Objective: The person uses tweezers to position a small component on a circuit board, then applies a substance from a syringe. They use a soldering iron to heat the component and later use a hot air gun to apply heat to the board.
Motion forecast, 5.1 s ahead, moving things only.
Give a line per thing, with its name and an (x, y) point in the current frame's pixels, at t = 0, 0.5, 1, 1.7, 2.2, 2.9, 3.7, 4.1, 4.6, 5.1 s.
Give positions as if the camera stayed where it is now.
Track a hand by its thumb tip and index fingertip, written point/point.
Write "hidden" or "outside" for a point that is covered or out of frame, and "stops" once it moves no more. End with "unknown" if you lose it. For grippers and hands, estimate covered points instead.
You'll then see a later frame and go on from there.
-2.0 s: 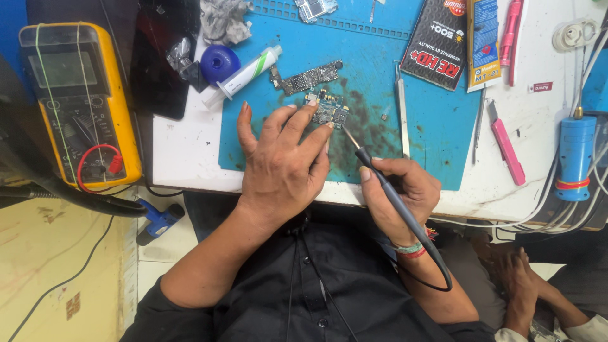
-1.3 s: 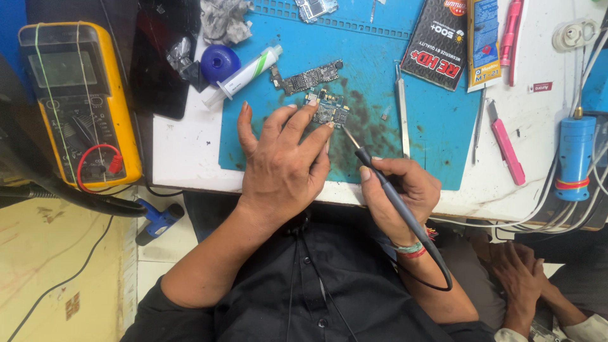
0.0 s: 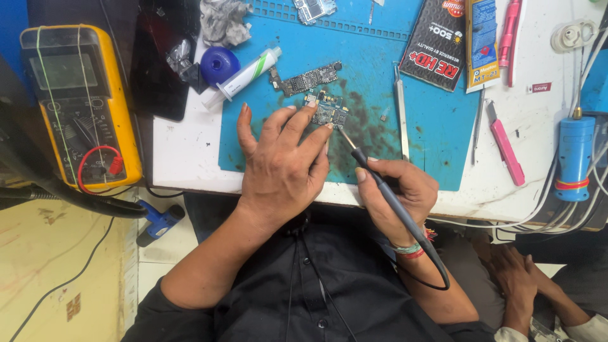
left hand: (325, 149)/(328, 128) (325, 150)/(327, 128) (326, 150)/(326, 127) (329, 151)/(327, 124) (327, 149)/(320, 110) (327, 149)/(320, 123) (327, 149)/(319, 125) stops

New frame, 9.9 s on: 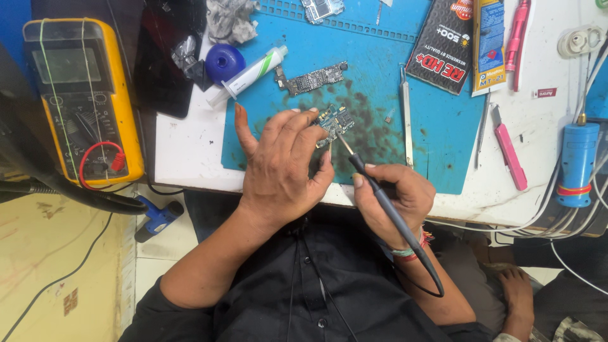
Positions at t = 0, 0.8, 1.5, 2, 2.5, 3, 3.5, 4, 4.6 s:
grey soldering iron: (385, 200) (404, 212) hidden hidden hidden hidden hidden hidden hidden
white syringe with green label: (250, 74) (250, 74) (250, 74) (250, 74) (258, 80) (261, 100) (294, 125) (297, 147) (296, 151)
metal tweezers: (407, 115) (407, 115) (407, 115) (407, 115) (407, 115) (402, 121) (407, 118) (471, 150) (414, 173)
left hand: (329, 154)/(322, 136) (311, 146)/(319, 118) (285, 233)/(271, 226) (257, 227)/(240, 223) (264, 112)/(243, 82) (267, 122)/(259, 98) (306, 145)/(298, 117) (289, 146)/(298, 141) (277, 136)/(294, 152)
right hand: (358, 176)/(370, 168) (379, 182)/(388, 176) unknown

